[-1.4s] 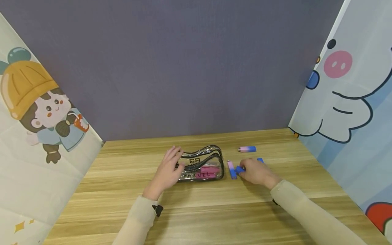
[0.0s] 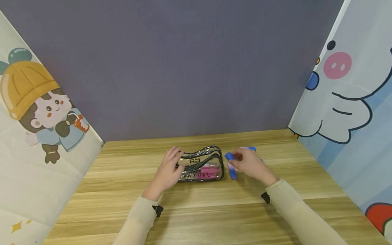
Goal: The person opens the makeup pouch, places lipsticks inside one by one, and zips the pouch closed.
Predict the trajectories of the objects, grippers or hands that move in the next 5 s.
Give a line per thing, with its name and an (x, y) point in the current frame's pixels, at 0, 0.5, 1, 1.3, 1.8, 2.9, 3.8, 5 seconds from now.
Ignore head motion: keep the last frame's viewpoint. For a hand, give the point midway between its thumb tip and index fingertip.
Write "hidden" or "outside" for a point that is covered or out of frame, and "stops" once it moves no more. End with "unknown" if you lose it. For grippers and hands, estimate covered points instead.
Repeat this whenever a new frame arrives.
pink and blue lighter: (231, 158) (227, 153) (223, 148) (220, 145) (215, 141) (206, 144) (202, 149) (199, 156)
right hand: (232, 160) (228, 155) (223, 149) (221, 146) (216, 142) (206, 145) (202, 151) (199, 157)

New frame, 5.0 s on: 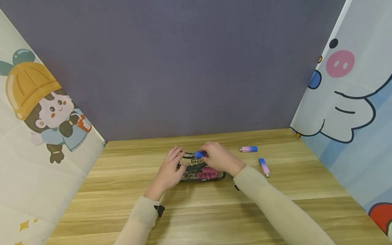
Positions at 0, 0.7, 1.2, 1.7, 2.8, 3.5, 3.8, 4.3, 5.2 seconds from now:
pink and blue lighter: (201, 155) (205, 171) stops
pink and blue lighter: (265, 167) (265, 167) (265, 167) (265, 167) (265, 167) (265, 167) (265, 167) (258, 170) (256, 165)
right hand: (201, 157) (200, 158) (203, 154) (214, 148) (242, 149) (257, 161) (258, 164) (264, 169) (264, 168)

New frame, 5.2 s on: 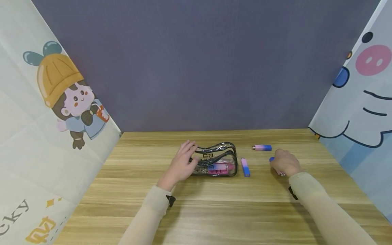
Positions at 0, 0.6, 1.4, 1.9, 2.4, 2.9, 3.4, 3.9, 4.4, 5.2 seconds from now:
pink and blue lighter: (276, 164) (270, 159) (264, 155) (261, 149) (256, 146) (252, 143) (247, 141) (243, 137) (239, 134) (226, 139)
right hand: (279, 168) (271, 163) (266, 156) (263, 150) (258, 147) (254, 143) (248, 140) (244, 137) (238, 134) (228, 136)

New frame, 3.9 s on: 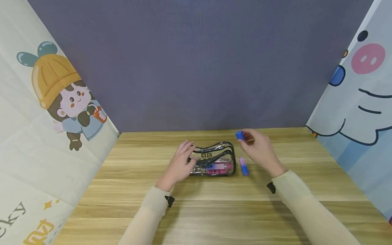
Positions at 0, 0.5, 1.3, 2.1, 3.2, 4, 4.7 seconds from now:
pink and blue lighter: (241, 137) (236, 133) (225, 135) (218, 141) (214, 147) (210, 152) (208, 160)
right hand: (242, 137) (236, 133) (226, 136) (219, 142) (214, 149) (210, 153) (210, 156)

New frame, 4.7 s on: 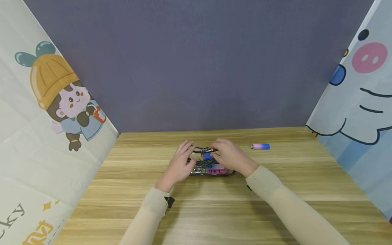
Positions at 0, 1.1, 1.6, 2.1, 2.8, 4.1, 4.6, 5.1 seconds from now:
pink and blue lighter: (209, 157) (215, 168) stops
right hand: (211, 153) (221, 146) (230, 141) (239, 138) (250, 140) (259, 150) (261, 152) (260, 154)

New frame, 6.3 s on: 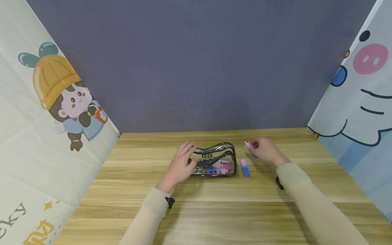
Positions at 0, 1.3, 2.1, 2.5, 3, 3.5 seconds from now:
pink and blue lighter: (251, 150) (241, 141) (231, 139) (227, 139) (223, 141) (221, 143)
right hand: (251, 147) (241, 140) (232, 137) (227, 139) (224, 141) (220, 143)

